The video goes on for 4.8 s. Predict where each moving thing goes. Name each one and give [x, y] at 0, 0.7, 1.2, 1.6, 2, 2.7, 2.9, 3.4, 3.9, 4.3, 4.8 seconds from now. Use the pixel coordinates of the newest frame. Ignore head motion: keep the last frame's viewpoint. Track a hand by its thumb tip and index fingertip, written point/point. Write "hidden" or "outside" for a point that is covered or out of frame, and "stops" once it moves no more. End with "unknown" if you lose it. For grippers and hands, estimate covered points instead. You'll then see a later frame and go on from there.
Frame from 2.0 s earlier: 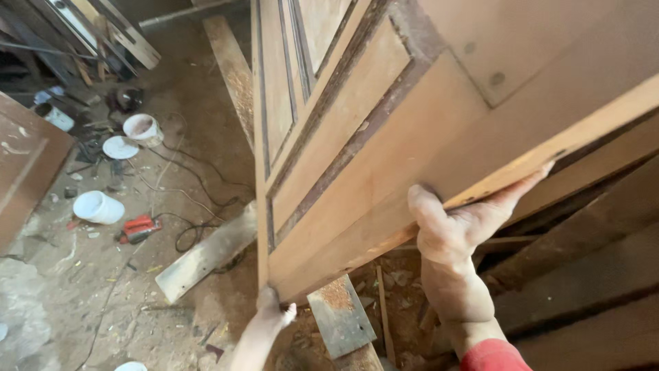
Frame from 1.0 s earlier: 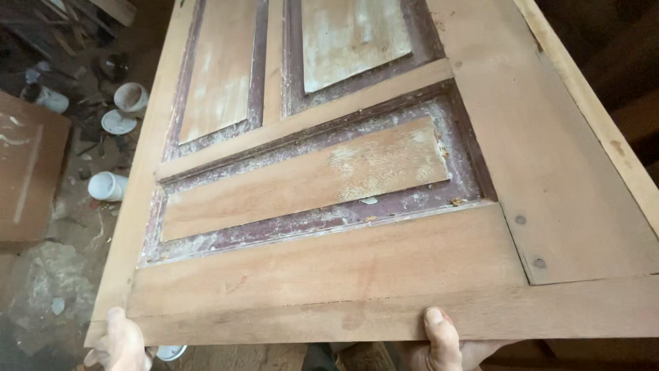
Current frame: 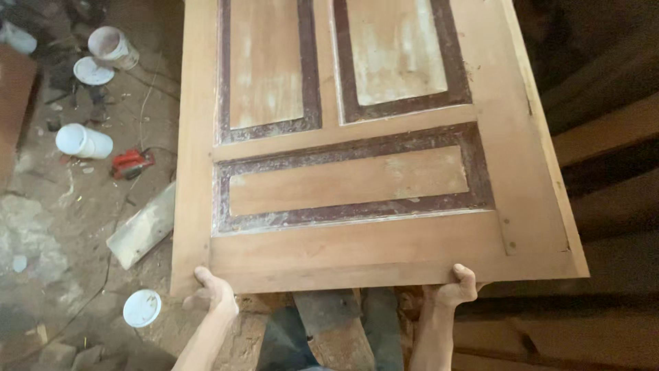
wooden panel door: [345, 124] [331, 134] [333, 140] [454, 130] [454, 130] [454, 130] [454, 130] [454, 130] outside outside outside
left hand: [199, 270]/[190, 304] [222, 276]/[217, 293] [165, 299]/[170, 296] [105, 224]/[114, 222] [62, 166]/[74, 169] [40, 61]/[55, 73] [64, 35]/[77, 46] outside outside outside outside
right hand: [458, 270]/[473, 242] [458, 259]/[460, 238] [409, 250]/[423, 250] [288, 214]/[309, 205] [134, 136]/[139, 124] [110, 91]/[125, 87] [115, 61]/[130, 60] outside outside outside outside

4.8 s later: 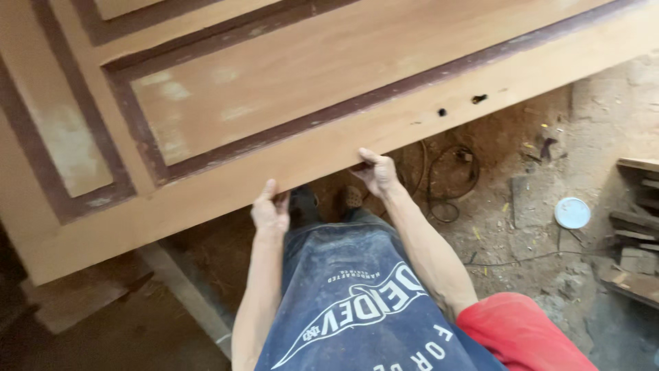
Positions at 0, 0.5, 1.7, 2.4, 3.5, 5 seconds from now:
wooden panel door: [268, 88] [271, 56] [340, 86] [140, 206] stops
left hand: [265, 183]/[264, 181] [252, 197]/[257, 190] [332, 237]/[326, 231] [324, 266]/[328, 266] [353, 334]/[358, 330] outside
right hand: [361, 152]/[355, 148] [380, 151]/[377, 150] [441, 167]/[435, 152] [345, 228]/[345, 217] [286, 341]/[289, 334] outside

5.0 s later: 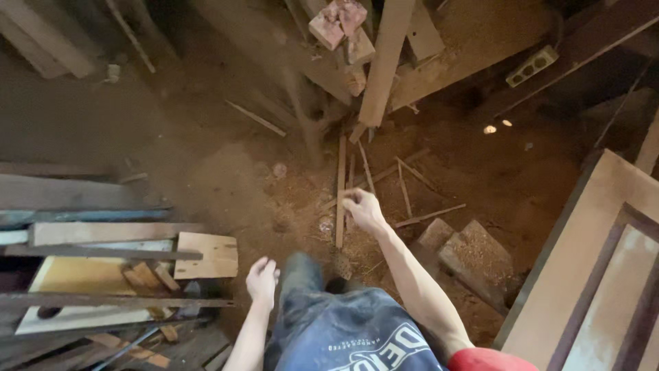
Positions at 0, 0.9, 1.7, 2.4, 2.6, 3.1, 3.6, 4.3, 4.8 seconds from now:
small board with reddish putty: [336, 23] outside [449, 172] [512, 273] [541, 281] [574, 280] [583, 272] [580, 266] [594, 282]
putty knife: [351, 23] hidden [430, 242] [451, 322] [478, 332] [510, 328] [519, 322] [490, 294] [548, 325]
left hand: [275, 260]/[271, 256] [303, 3]/[306, 8] [384, 183]/[398, 179] [429, 255]/[446, 255] [456, 256]/[469, 256] [482, 255]/[488, 260] [484, 256]/[490, 262] [483, 258]/[490, 263] [494, 262]/[500, 265]
right hand: [345, 202]/[344, 197] [315, 8]/[323, 1] [398, 251]/[403, 251] [419, 329]/[419, 323] [435, 332]/[439, 332] [454, 336]/[476, 335] [486, 330]/[481, 334] [449, 304]/[449, 300] [495, 323]/[501, 331]

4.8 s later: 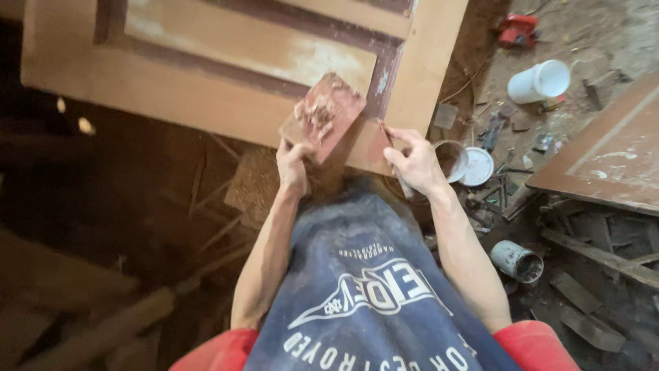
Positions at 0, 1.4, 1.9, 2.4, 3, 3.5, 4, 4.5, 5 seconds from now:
small board with reddish putty: [323, 116] [259, 43] [254, 46] [255, 49] [254, 49] [255, 53] [257, 54] [259, 43] [254, 54]
putty knife: [389, 142] [383, 76] [375, 51] [369, 42] [378, 47] [375, 47] [357, 39] [351, 46] [380, 52]
left hand: [308, 145]/[304, 124] [254, 80]/[234, 62] [253, 79]/[234, 65] [260, 82]/[237, 66] [259, 84]/[234, 66] [258, 91]/[236, 75] [261, 87]/[239, 70] [261, 75]/[236, 61] [257, 89]/[231, 69]
right hand: [387, 152]/[388, 131] [376, 86]/[386, 64] [366, 65]/[374, 44] [364, 54]/[368, 37] [371, 60]/[382, 46] [370, 62]/[378, 51] [351, 49]/[357, 35] [347, 57]/[354, 46] [370, 66]/[385, 49]

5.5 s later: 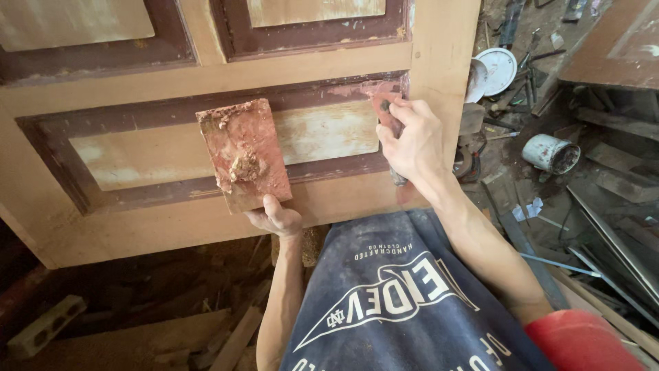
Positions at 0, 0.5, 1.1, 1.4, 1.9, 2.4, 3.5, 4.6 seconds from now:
small board with reddish putty: [244, 155] [245, 155] [229, 160] [203, 173] [204, 173] [208, 175] [210, 176] [203, 173]
putty knife: [386, 109] [382, 103] [330, 109] [322, 105] [295, 110] [287, 115] [278, 115] [290, 107]
left hand: [269, 196]/[231, 182] [270, 198]/[241, 181] [248, 207]/[219, 190] [232, 214]/[197, 200] [231, 216]/[196, 203] [233, 213]/[199, 202] stops
right hand: [384, 125]/[392, 105] [381, 119]/[385, 102] [332, 127]/[332, 106] [321, 125]/[322, 109] [296, 128]/[300, 114] [283, 131]/[286, 113] [277, 130]/[279, 111] [301, 125]/[298, 121]

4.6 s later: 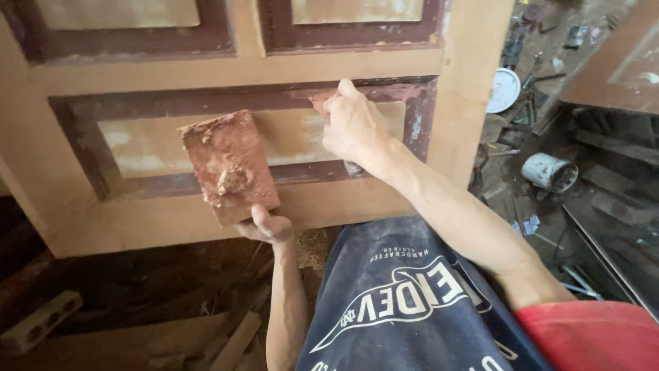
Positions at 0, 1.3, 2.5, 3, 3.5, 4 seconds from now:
small board with reddish putty: [229, 167] [227, 168] [256, 165] [257, 163] stops
putty knife: [323, 105] [326, 110] [412, 108] [409, 104] [401, 106] [381, 105]
left hand: [257, 207]/[225, 197] [255, 208]/[227, 196] [282, 205]/[244, 188] [281, 203]/[242, 189] [281, 202]/[245, 186] [283, 203]/[253, 187]
right hand: [333, 123]/[330, 119] [334, 121]/[334, 101] [407, 125]/[417, 104] [406, 122]/[414, 103] [395, 124]/[400, 107] [378, 123]/[384, 105]

